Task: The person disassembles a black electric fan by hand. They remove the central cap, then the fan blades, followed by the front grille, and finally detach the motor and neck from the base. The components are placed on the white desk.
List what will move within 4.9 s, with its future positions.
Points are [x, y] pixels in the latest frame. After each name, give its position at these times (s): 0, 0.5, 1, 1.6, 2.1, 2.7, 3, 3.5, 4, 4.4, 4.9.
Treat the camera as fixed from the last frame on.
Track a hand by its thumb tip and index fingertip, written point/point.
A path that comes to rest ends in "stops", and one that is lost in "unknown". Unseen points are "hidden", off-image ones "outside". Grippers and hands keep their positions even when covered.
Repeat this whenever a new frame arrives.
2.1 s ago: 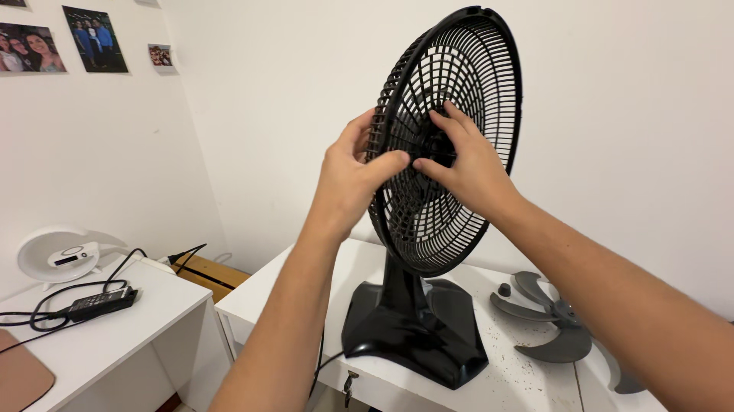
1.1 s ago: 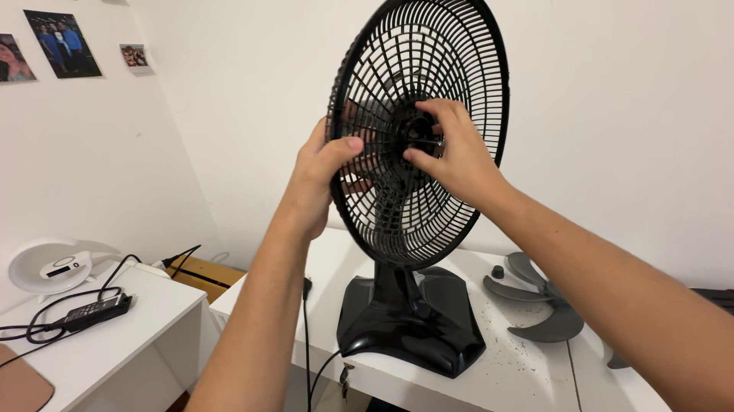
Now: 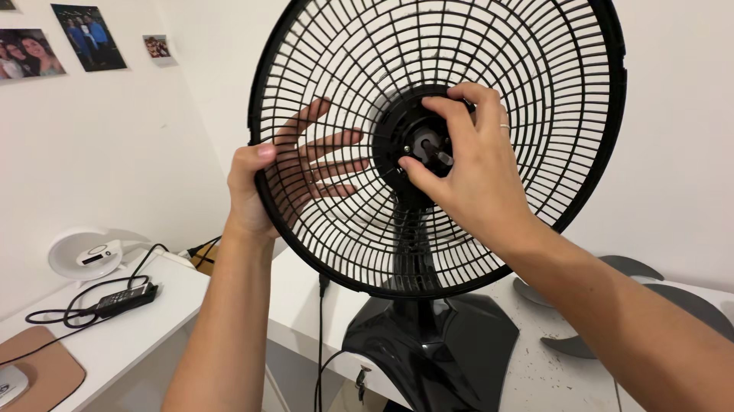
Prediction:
black round fan grille: [429, 143] [454, 128] [459, 127] [458, 128] [462, 126] [461, 127] [459, 123] [451, 133] [448, 132] [446, 141] [459, 145]
black fan stand with motor: [414, 292] [413, 299] [416, 303] [415, 302] [419, 301] [419, 292] [424, 297] [436, 312] [446, 318] [441, 327] [453, 335]
left hand: [282, 143]/[329, 104] [350, 133]/[370, 103] [372, 143]/[386, 113] [391, 144]/[395, 113] [400, 146]/[401, 105] [446, 147]/[410, 110] [429, 138]/[399, 104] outside [417, 5]/[408, 12] [432, 5]/[420, 18] [455, 3]/[440, 15]
right hand: [409, 165]/[431, 104] [432, 152]/[463, 88] [439, 152]/[469, 94] [434, 155]/[471, 95] [440, 150]/[469, 97] [444, 145]/[462, 97] [440, 149]/[463, 90] [435, 163]/[455, 100] [420, 161]/[447, 105] [422, 164]/[443, 113] [432, 162]/[450, 116]

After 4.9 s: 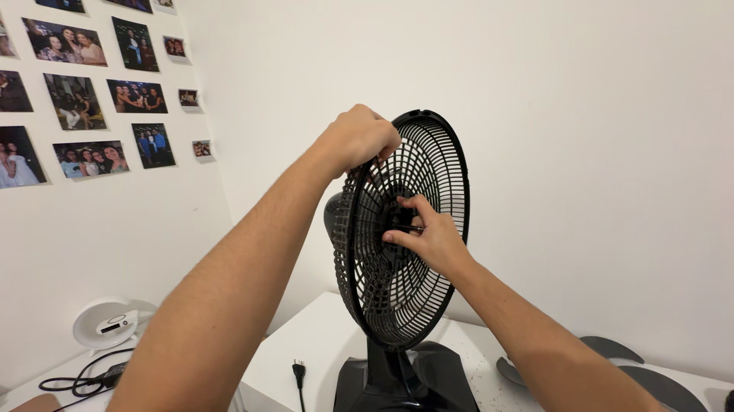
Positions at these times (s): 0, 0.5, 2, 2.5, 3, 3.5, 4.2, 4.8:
black round fan grille: [399, 227] [398, 226] [388, 213] [389, 214] [398, 220] [396, 217] [396, 217] [396, 225]
black fan stand with motor: [387, 358] [388, 356] [374, 356] [375, 356] [381, 348] [378, 330] [374, 330] [389, 325]
left hand: [383, 150]/[375, 156] [377, 152]/[375, 158] [356, 317]/[346, 264] [360, 317]/[355, 271] [331, 308]/[334, 253] [405, 309]/[393, 287] [406, 319]/[405, 294] [389, 330]/[389, 295]
right hand: [385, 237]/[401, 206] [387, 238]/[401, 201] [379, 232]/[395, 222] [380, 231]/[400, 219] [435, 236]/[440, 235] [400, 257]/[398, 246] [400, 245]/[412, 242] [437, 263]/[440, 246]

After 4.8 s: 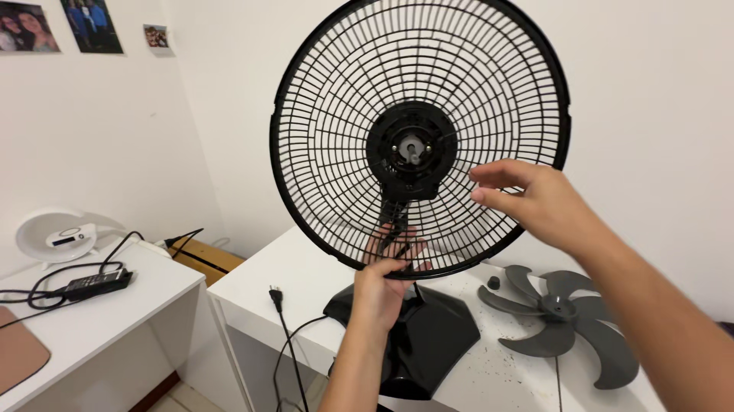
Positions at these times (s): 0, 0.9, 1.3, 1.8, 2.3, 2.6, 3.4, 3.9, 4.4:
black round fan grille: [413, 147] [417, 140] [413, 141] [408, 140] [407, 141] [407, 138] [410, 145] [398, 159] [390, 158]
black fan stand with motor: [396, 259] [408, 275] [416, 286] [418, 285] [421, 286] [423, 287] [401, 263] [391, 258] [392, 262]
left hand: [397, 265]/[396, 227] [447, 155]/[384, 95] [448, 155]/[373, 121] [436, 150]/[374, 118] [433, 148]/[377, 125] [429, 148]/[373, 130] [380, 230]/[376, 197] [393, 265]/[429, 237] [353, 277]/[426, 235]
right hand: [470, 194]/[470, 174] [543, 125]/[498, 129] [550, 133]/[501, 133] [562, 129]/[480, 139] [555, 133]/[479, 138] [555, 133]/[480, 136] [636, 109]/[520, 112] [600, 118]/[533, 131] [618, 121]/[538, 138]

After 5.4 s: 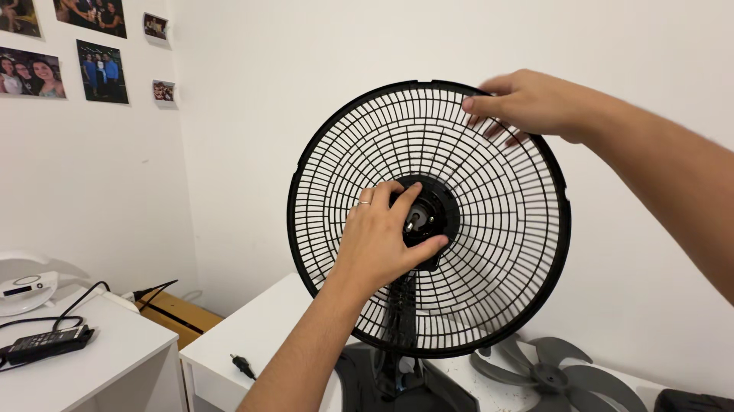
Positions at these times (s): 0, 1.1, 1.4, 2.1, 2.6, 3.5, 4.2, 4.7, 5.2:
black round fan grille: [424, 215] [400, 224] [425, 293] outside outside [262, 287] [293, 282] [295, 283] [295, 290]
left hand: [438, 240]/[410, 190] [282, 222]/[229, 177] [261, 268]/[279, 254] [506, 368]/[517, 348] outside/[271, 389] [185, 291]/[176, 281] [233, 276]/[239, 265] [235, 286]/[225, 272] [268, 318]/[261, 296]
right hand: [460, 102]/[471, 112] [480, 85]/[477, 101] [530, 145]/[515, 151] outside outside [318, 290]/[337, 270] [328, 286]/[348, 272] [328, 291]/[351, 274] [354, 344]/[350, 333]

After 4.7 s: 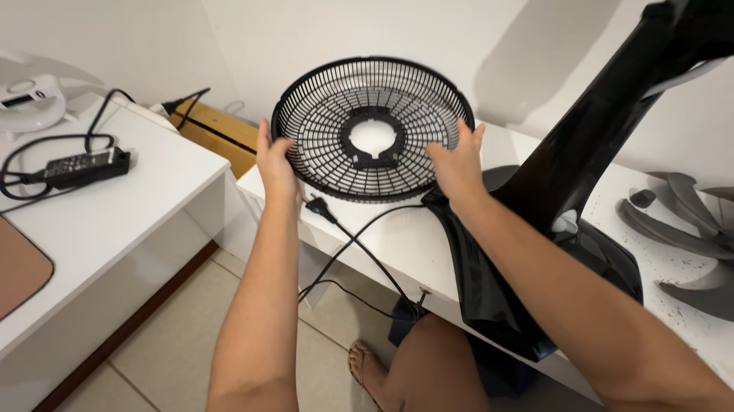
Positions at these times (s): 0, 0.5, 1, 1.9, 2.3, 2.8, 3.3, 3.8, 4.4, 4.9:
gray fan blade propeller: [702, 240] [702, 240] [706, 247] outside [642, 350] [403, 210] [379, 120] [385, 137] [376, 133] [376, 133]
small dark fan cap: [642, 198] [642, 198] [642, 198] [642, 198] [642, 198] [642, 198] [642, 198] [642, 198] [642, 198] [681, 222]
left hand: [288, 141]/[266, 119] [367, 205]/[350, 169] outside outside outside [430, 282]/[405, 221] [388, 139]/[372, 111] [391, 150]/[381, 122] [678, 298]/[654, 286] [665, 207]/[692, 170]
right hand: [431, 146]/[461, 118] [534, 255]/[520, 235] outside outside outside [459, 396]/[473, 299] [407, 212]/[420, 149] [397, 223]/[408, 169] [696, 293]/[667, 280] outside

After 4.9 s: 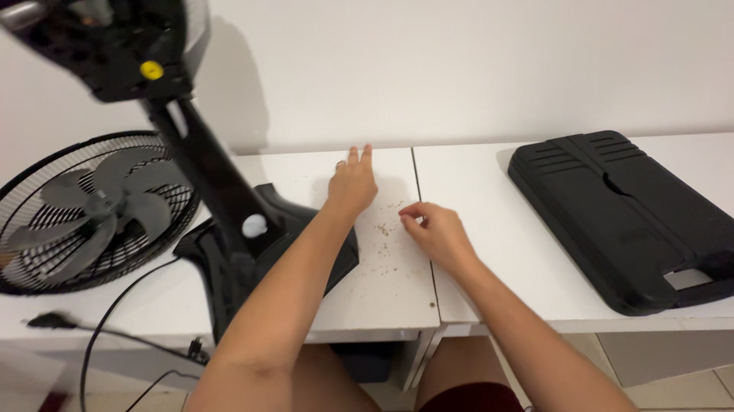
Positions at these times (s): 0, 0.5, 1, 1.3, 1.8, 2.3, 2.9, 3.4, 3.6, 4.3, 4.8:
black fan stand with motor: [210, 169] [210, 169] [210, 169] [210, 169] [210, 169] [193, 181] [277, 163] [316, 175] [321, 169] [311, 165] [322, 158]
small dark fan cap: [375, 189] [391, 197] [259, 252] [63, 261] [112, 253] hidden hidden hidden hidden hidden hidden
left hand: [364, 178]/[365, 145] [396, 201]/[391, 196] [268, 259]/[259, 240] [74, 286]/[60, 265] [111, 264]/[111, 250] [212, 202]/[167, 141] [306, 183]/[252, 145] [266, 243]/[250, 216] [307, 263]/[282, 241] [317, 275]/[280, 254] [290, 288]/[266, 260]
right hand: [404, 218]/[402, 213] [401, 222]/[405, 190] [276, 276]/[271, 235] [152, 330]/[140, 313] [176, 312]/[172, 304] [248, 244]/[258, 219] [333, 252]/[333, 221] [323, 237]/[351, 183] [299, 227]/[337, 178] [285, 231]/[319, 180] [285, 217]/[311, 173]

